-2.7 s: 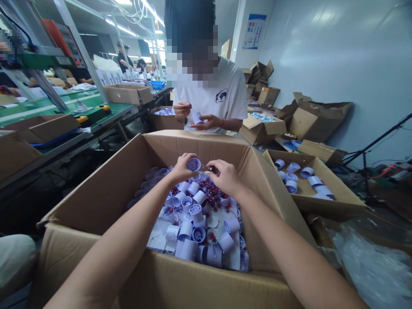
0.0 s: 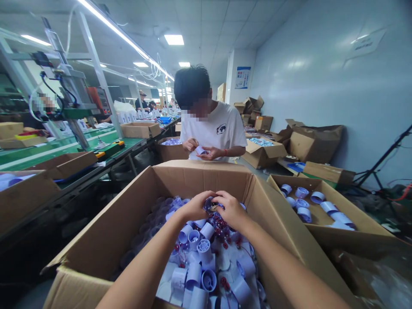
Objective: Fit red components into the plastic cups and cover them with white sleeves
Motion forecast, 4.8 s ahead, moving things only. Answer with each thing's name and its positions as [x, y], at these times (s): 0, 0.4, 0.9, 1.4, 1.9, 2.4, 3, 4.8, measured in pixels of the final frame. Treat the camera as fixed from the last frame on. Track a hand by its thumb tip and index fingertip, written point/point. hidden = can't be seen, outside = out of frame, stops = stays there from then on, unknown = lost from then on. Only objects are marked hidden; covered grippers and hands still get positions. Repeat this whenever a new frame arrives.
left hand: [207, 215]/[218, 201] [208, 215]/[220, 199] [210, 215]/[220, 198] [212, 218]/[219, 197] [213, 220]/[219, 197] [219, 223]/[224, 201] [222, 213]/[225, 198] unknown
right hand: [218, 207]/[208, 203] [217, 205]/[210, 203] [217, 203]/[213, 204] [215, 203]/[215, 206] [214, 200]/[217, 194] [214, 209]/[212, 197] [216, 204]/[215, 191] [215, 212]/[219, 210]

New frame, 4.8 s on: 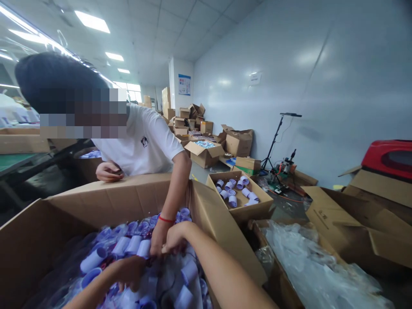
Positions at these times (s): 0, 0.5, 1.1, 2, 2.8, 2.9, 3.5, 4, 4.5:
lavender plastic cup: hidden [125, 235] [132, 223] [132, 238] [129, 245] [130, 237] [129, 219] [148, 222] [147, 221]
red component with thin wire: hidden hidden [156, 278] [153, 222] [158, 219] [161, 215] [153, 215] [175, 190] [161, 203]

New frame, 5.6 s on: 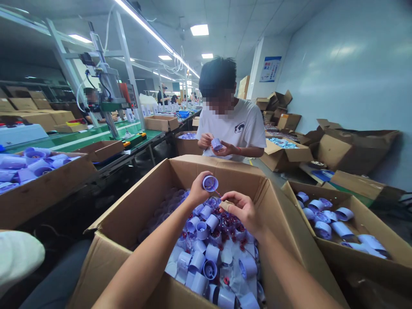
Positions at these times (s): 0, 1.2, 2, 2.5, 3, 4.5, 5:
lavender plastic cup: [210, 184] [216, 186] [224, 196] [228, 203] [227, 201] hidden hidden
red component with thin wire: [225, 206] [228, 195] [224, 197] [228, 204] [227, 202] hidden hidden
left hand: [213, 189]/[212, 176] [221, 193]/[215, 179] [227, 203]/[226, 187] [227, 207]/[236, 199] [225, 204]/[233, 196] [217, 208]/[213, 199] [217, 222]/[219, 204]
right hand: [223, 205]/[221, 201] [225, 194]/[222, 190] [225, 195]/[228, 191] [228, 201]/[230, 193] [225, 199]/[227, 190] unknown

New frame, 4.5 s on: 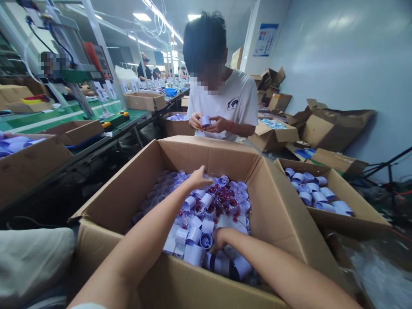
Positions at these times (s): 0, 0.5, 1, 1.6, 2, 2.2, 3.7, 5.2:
lavender plastic cup: hidden hidden [211, 184] [210, 185] [212, 185] [212, 183] [210, 176] [203, 175]
red component with thin wire: hidden hidden hidden [225, 182] [228, 180] [236, 173] [223, 177] [223, 176]
left hand: [212, 188]/[207, 179] [212, 200]/[213, 184] [211, 197]/[213, 182] [217, 194]/[213, 187] [219, 189]/[219, 186] [217, 187]/[218, 184] [219, 175]/[219, 173] [207, 183]/[208, 170]

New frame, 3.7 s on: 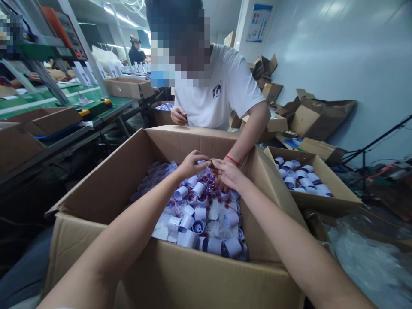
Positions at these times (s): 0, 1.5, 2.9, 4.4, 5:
lavender plastic cup: [201, 164] [194, 164] [199, 165] [207, 168] [208, 170]
left hand: [209, 163]/[210, 161] [198, 172]/[198, 158] [201, 174]/[203, 162] [208, 176]/[214, 167] [207, 177]/[214, 170]
right hand: [210, 163]/[211, 161] [209, 163]/[211, 161] [205, 176]/[204, 172] [208, 169]/[205, 170] [208, 171]/[205, 171]

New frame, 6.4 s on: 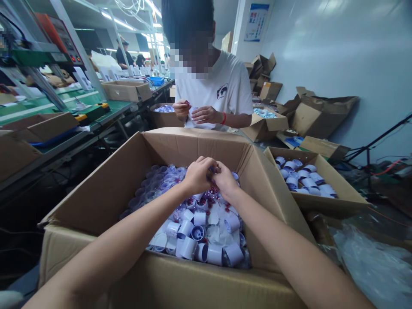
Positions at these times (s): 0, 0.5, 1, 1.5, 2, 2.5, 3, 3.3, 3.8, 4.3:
lavender plastic cup: [211, 173] [212, 174] [212, 176] [212, 167] [214, 161] [216, 161] [217, 165] [220, 165] [218, 166] [215, 166]
left hand: [211, 182]/[215, 170] [210, 180]/[213, 174] [211, 181]/[212, 174] [212, 175]/[213, 158] [211, 167]/[209, 166] [211, 168]/[210, 169] [205, 167]/[203, 170] [205, 169]/[201, 172] [208, 164]/[206, 163] [217, 177]/[214, 158]
right hand: [204, 169]/[209, 165] [206, 170]/[211, 169] [204, 172]/[208, 168] [210, 168]/[213, 160] [216, 165]/[212, 160] [225, 154]/[218, 159] [222, 154]/[217, 161] [224, 154]/[219, 160] [222, 154]/[219, 162] [221, 154]/[215, 159]

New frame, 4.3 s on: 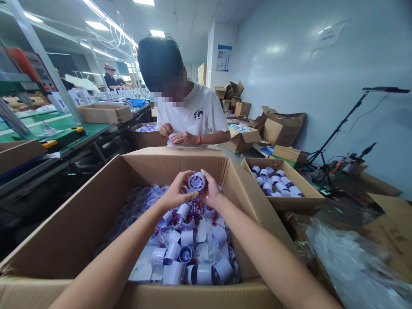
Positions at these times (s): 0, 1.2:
lavender plastic cup: [196, 182] [188, 180]
left hand: [199, 193]/[195, 174] [185, 170]/[185, 176]
right hand: [201, 170]/[196, 176] [192, 186]/[189, 185]

